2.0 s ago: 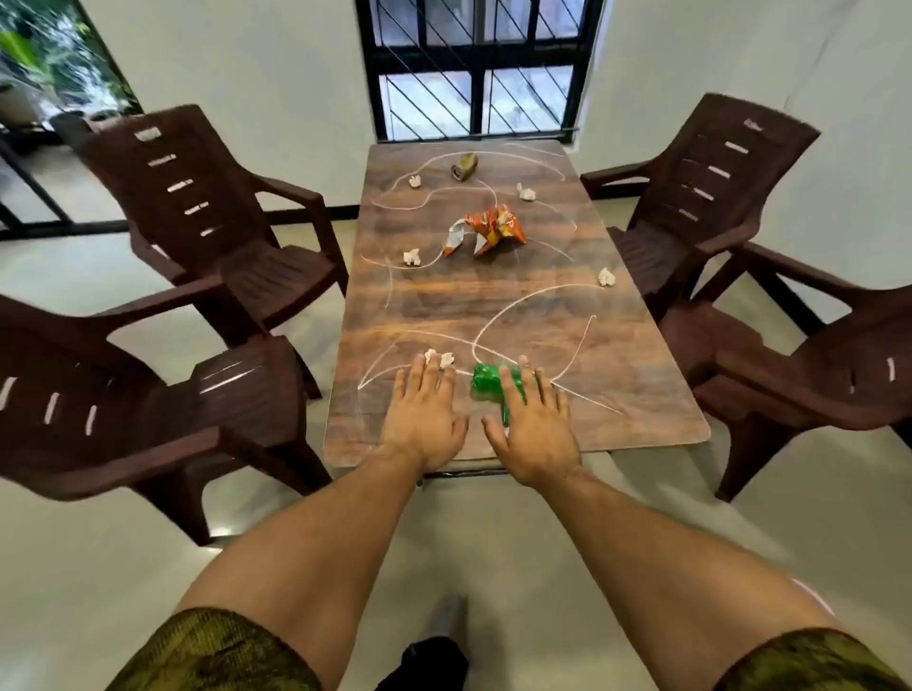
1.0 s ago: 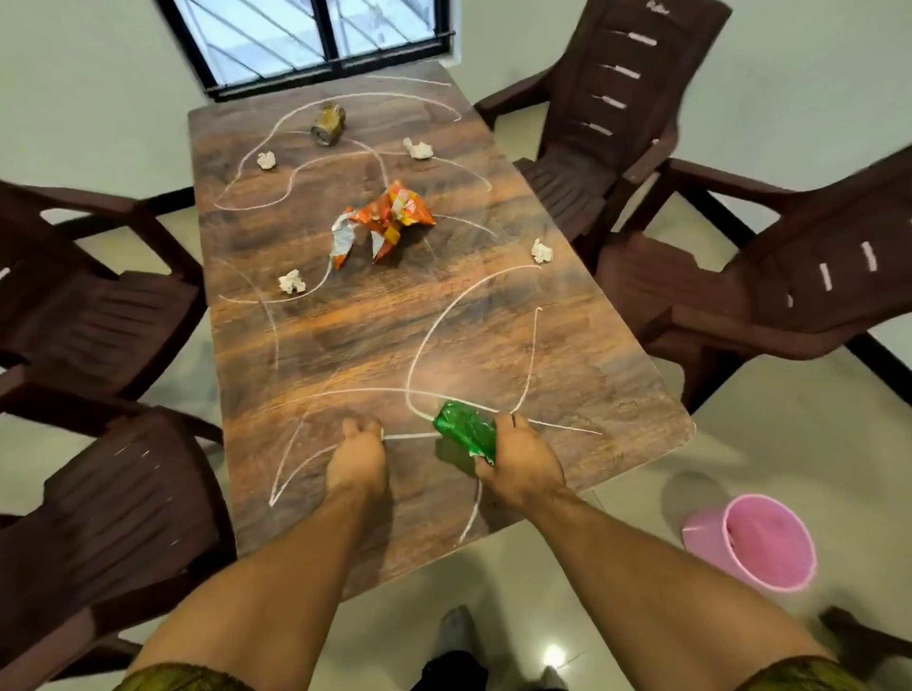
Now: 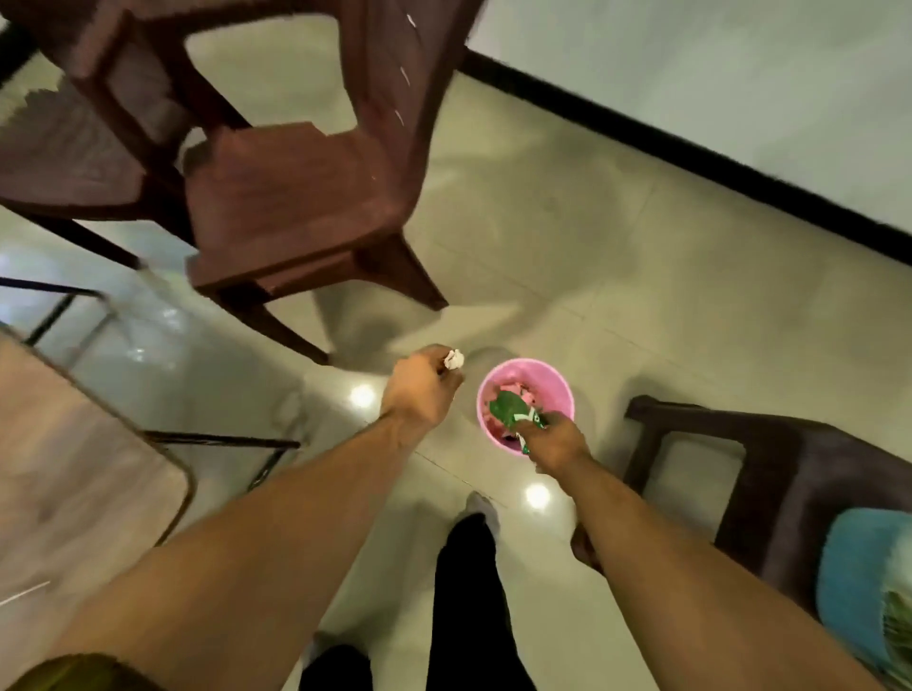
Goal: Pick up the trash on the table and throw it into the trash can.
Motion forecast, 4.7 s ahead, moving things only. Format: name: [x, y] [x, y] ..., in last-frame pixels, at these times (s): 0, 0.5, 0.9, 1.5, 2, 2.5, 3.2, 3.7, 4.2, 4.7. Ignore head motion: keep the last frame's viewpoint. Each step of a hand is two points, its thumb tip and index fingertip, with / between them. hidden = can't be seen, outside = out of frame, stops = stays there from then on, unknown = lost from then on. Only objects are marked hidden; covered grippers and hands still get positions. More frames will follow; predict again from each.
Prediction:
crushed green plastic bottle: [516, 413] [535, 421] [530, 413] stops
crumpled white paper ball: [453, 359] [494, 401] [517, 421] hidden hidden hidden hidden hidden hidden hidden
torn orange chips bag: outside outside outside outside outside outside outside outside outside [330, 514]
crumpled white paper ball: outside outside outside outside outside outside hidden hidden hidden [407, 618]
left hand: [458, 369]/[456, 366] [498, 410]/[495, 402] [512, 425]/[511, 408] [460, 439]/[448, 408] [83, 624]/[73, 542] outside outside outside outside [226, 598]/[225, 558]
right hand: [516, 421]/[526, 417] [532, 426]/[539, 427] [510, 424]/[510, 418] [505, 438]/[508, 429] [136, 597]/[190, 515] outside outside outside outside [403, 688]/[401, 605]

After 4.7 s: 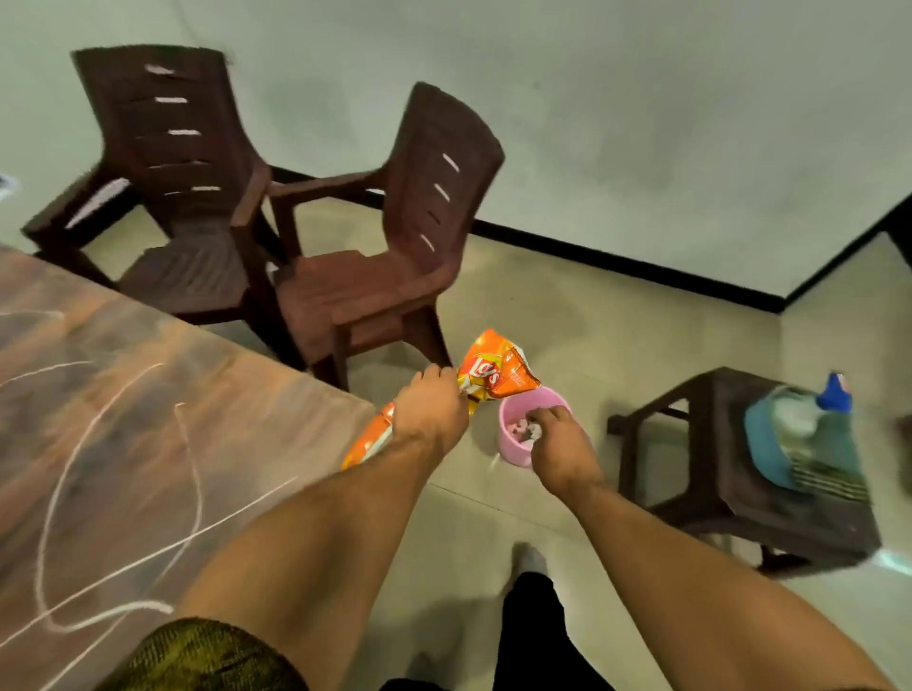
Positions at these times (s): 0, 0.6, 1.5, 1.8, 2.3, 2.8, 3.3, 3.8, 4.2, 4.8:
torn orange chips bag: [484, 373] [507, 384] [535, 418] [526, 422] stops
crumpled white paper ball: [532, 429] [565, 403] hidden hidden hidden hidden hidden hidden hidden hidden
left hand: [461, 388]/[448, 384] [511, 379]/[502, 393] [531, 409]/[522, 416] [514, 417]/[499, 414] [528, 397]/[511, 380] [384, 489]/[352, 453] outside outside outside outside
right hand: [543, 450]/[529, 417] [565, 408]/[562, 396] [546, 409]/[546, 406] [542, 417]/[543, 411] [530, 393]/[534, 381] [405, 477]/[412, 435] outside/[5, 683] outside outside outside

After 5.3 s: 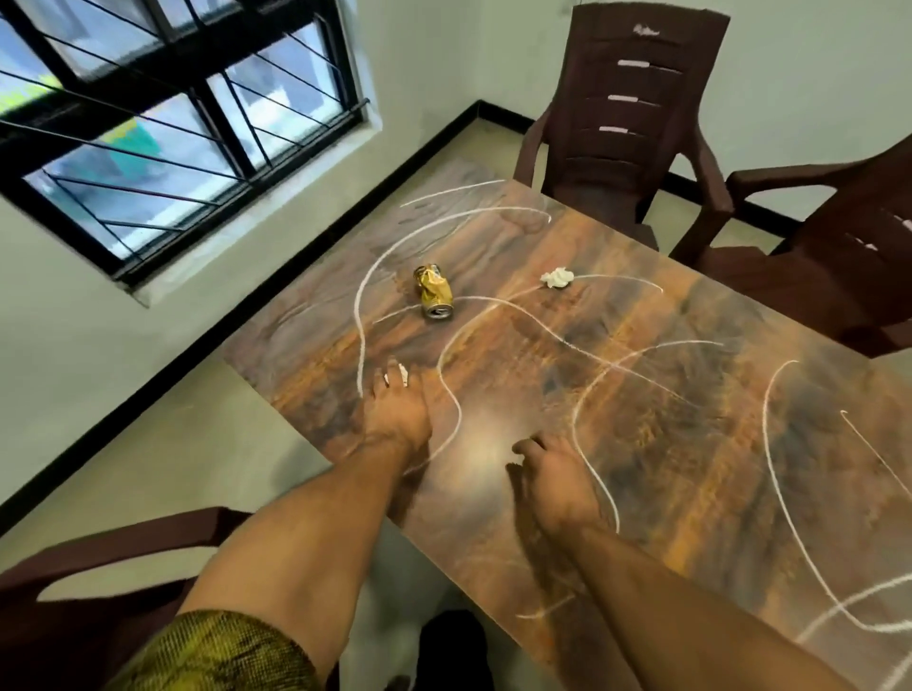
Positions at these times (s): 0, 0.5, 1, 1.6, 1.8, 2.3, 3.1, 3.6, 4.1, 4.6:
crumpled white paper ball: [396, 376] hidden hidden hidden outside outside outside outside outside hidden
left hand: [418, 417]/[408, 362] [439, 395]/[440, 385] [835, 595]/[824, 567] outside outside outside outside outside outside outside
right hand: [518, 458]/[510, 444] [545, 475]/[538, 468] outside outside outside outside outside outside outside outside

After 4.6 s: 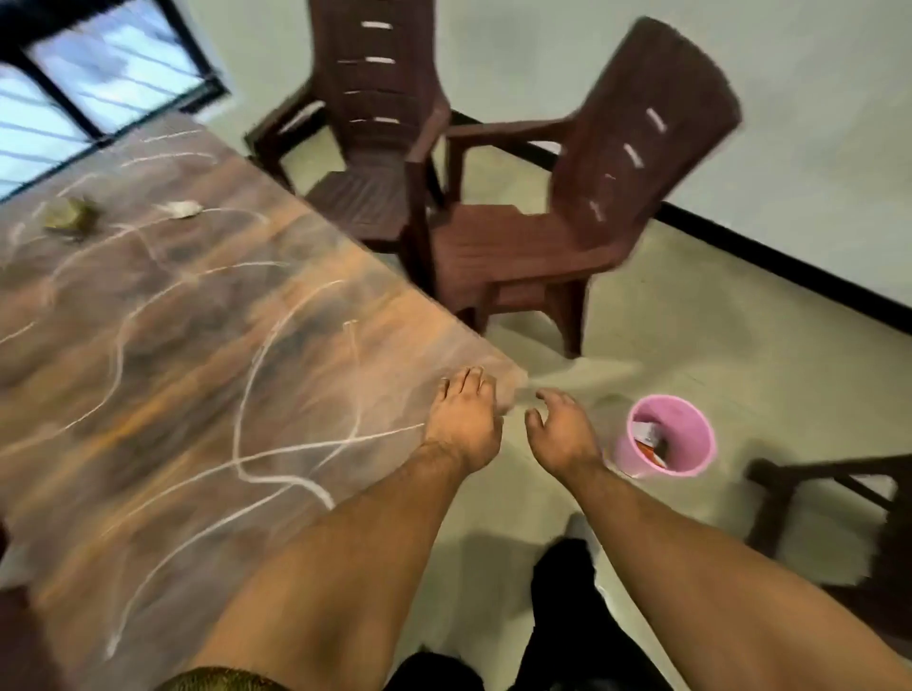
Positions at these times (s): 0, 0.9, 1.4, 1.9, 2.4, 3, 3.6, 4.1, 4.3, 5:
crumpled white paper ball: [181, 209] [181, 209] [181, 209] [181, 209] [181, 209] [169, 262] [155, 326] [234, 560] [244, 639] [514, 585]
dented gold can: [68, 217] [68, 217] [68, 217] [68, 217] [69, 216] [94, 252] [143, 294] [217, 514] [257, 582] [492, 531]
left hand: [503, 410]/[488, 371] [7, 618]/outside [19, 539]/[28, 493] [31, 345]/[47, 312] [39, 228]/[31, 194] [48, 258]/[60, 211] [75, 306]/[101, 250] [125, 600]/[156, 481] [166, 687]/[207, 557] [467, 603]/[486, 489]
right hand: [531, 413]/[536, 396] [63, 590]/[77, 548] [56, 530]/[88, 485] [57, 352]/[90, 327] [67, 269]/[96, 250] [137, 214]/[151, 188] [111, 318]/[128, 310] [184, 595]/[191, 565] [198, 685]/[213, 638] [516, 618]/[511, 570]

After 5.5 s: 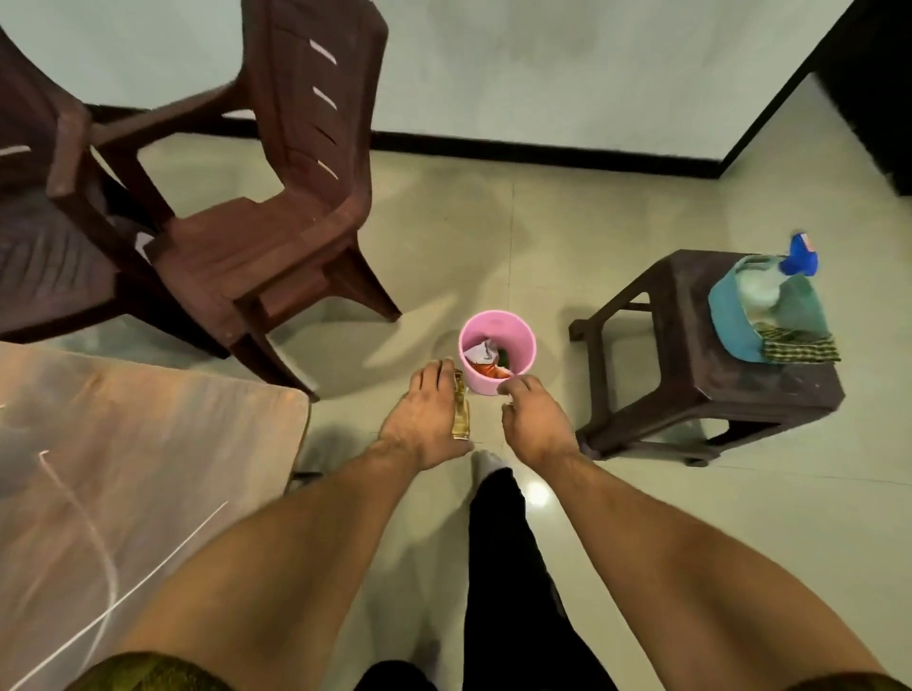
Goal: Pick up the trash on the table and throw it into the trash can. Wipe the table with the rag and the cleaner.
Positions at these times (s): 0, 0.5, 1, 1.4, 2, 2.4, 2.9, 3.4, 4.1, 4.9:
crumpled white paper ball: [473, 420] [508, 336] [511, 318] hidden hidden hidden hidden hidden hidden hidden
dented gold can: [460, 406] [487, 358] [496, 366] [503, 351] [510, 351] [510, 351] [510, 351] [510, 351] [510, 351] hidden
spray bottle with blue nozzle: [772, 279] [772, 279] [772, 279] [772, 279] [772, 279] [772, 279] [772, 279] [778, 273] [795, 237] [391, 476]
green checkered rag: [797, 346] [797, 346] [797, 346] [797, 346] [797, 346] [797, 346] [797, 346] [784, 334] [845, 296] [440, 376]
left hand: [480, 441]/[446, 354] [505, 359]/[482, 314] [516, 355]/[484, 317] [498, 350]/[472, 322] [521, 344]/[499, 316] [659, 347]/[634, 298] [809, 323]/[794, 284] [800, 279]/[771, 261] [817, 225]/[798, 223] [388, 435]/[376, 439]
right hand: [509, 406]/[499, 384] [514, 338]/[507, 311] [500, 336]/[500, 336] [511, 334]/[513, 331] [527, 333]/[525, 315] [673, 321]/[671, 291] [850, 338]/[859, 326] [815, 329]/[824, 342] [873, 309]/[859, 299] [452, 357]/[426, 367]

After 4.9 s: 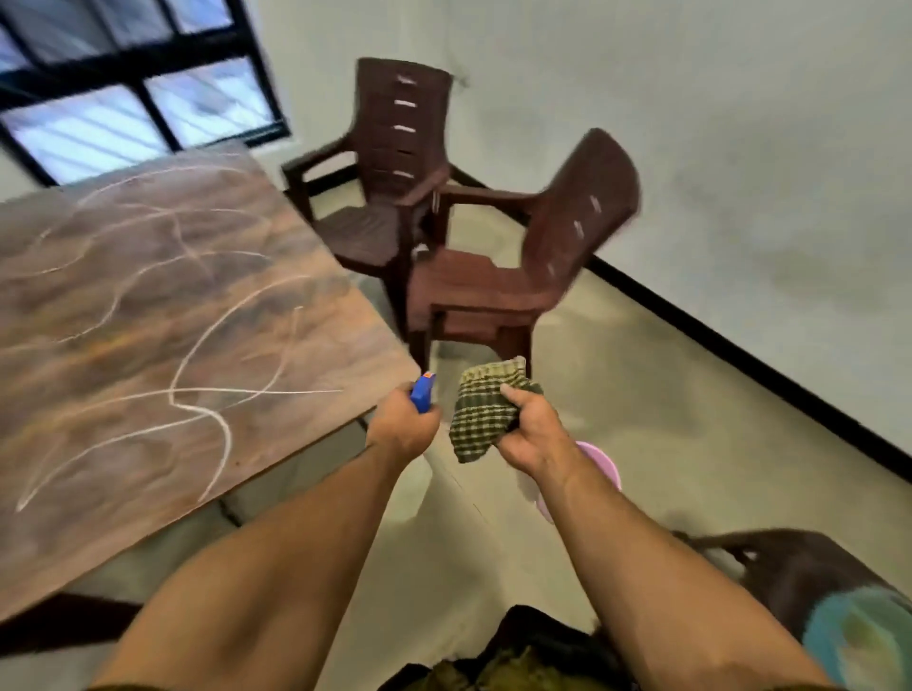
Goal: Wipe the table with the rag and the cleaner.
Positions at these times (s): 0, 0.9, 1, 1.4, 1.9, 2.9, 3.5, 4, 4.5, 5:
spray bottle with blue nozzle: [415, 435] [329, 344] [323, 343] [303, 340] [299, 353] [252, 453] [232, 420] [218, 379] [185, 394] [142, 460]
green checkered rag: [486, 406] [350, 262] [337, 260] [353, 346] [353, 335] [331, 412] [293, 394] [284, 367] [255, 383] [233, 421]
left hand: [431, 408]/[425, 405] [336, 312]/[327, 315] [329, 309]/[320, 314] [306, 301]/[300, 310] [300, 319]/[293, 323] [258, 429]/[258, 438] [238, 383]/[227, 396] [224, 342]/[209, 348] [193, 353]/[175, 362] [146, 435]/[127, 442]
right hand: [498, 396]/[482, 392] [342, 257]/[338, 255] [334, 255]/[331, 250] [346, 353]/[325, 344] [317, 355]/[300, 344] [271, 432]/[275, 403] [262, 421]/[250, 418] [284, 375]/[259, 367] [225, 415]/[206, 409] [169, 455]/[174, 432]

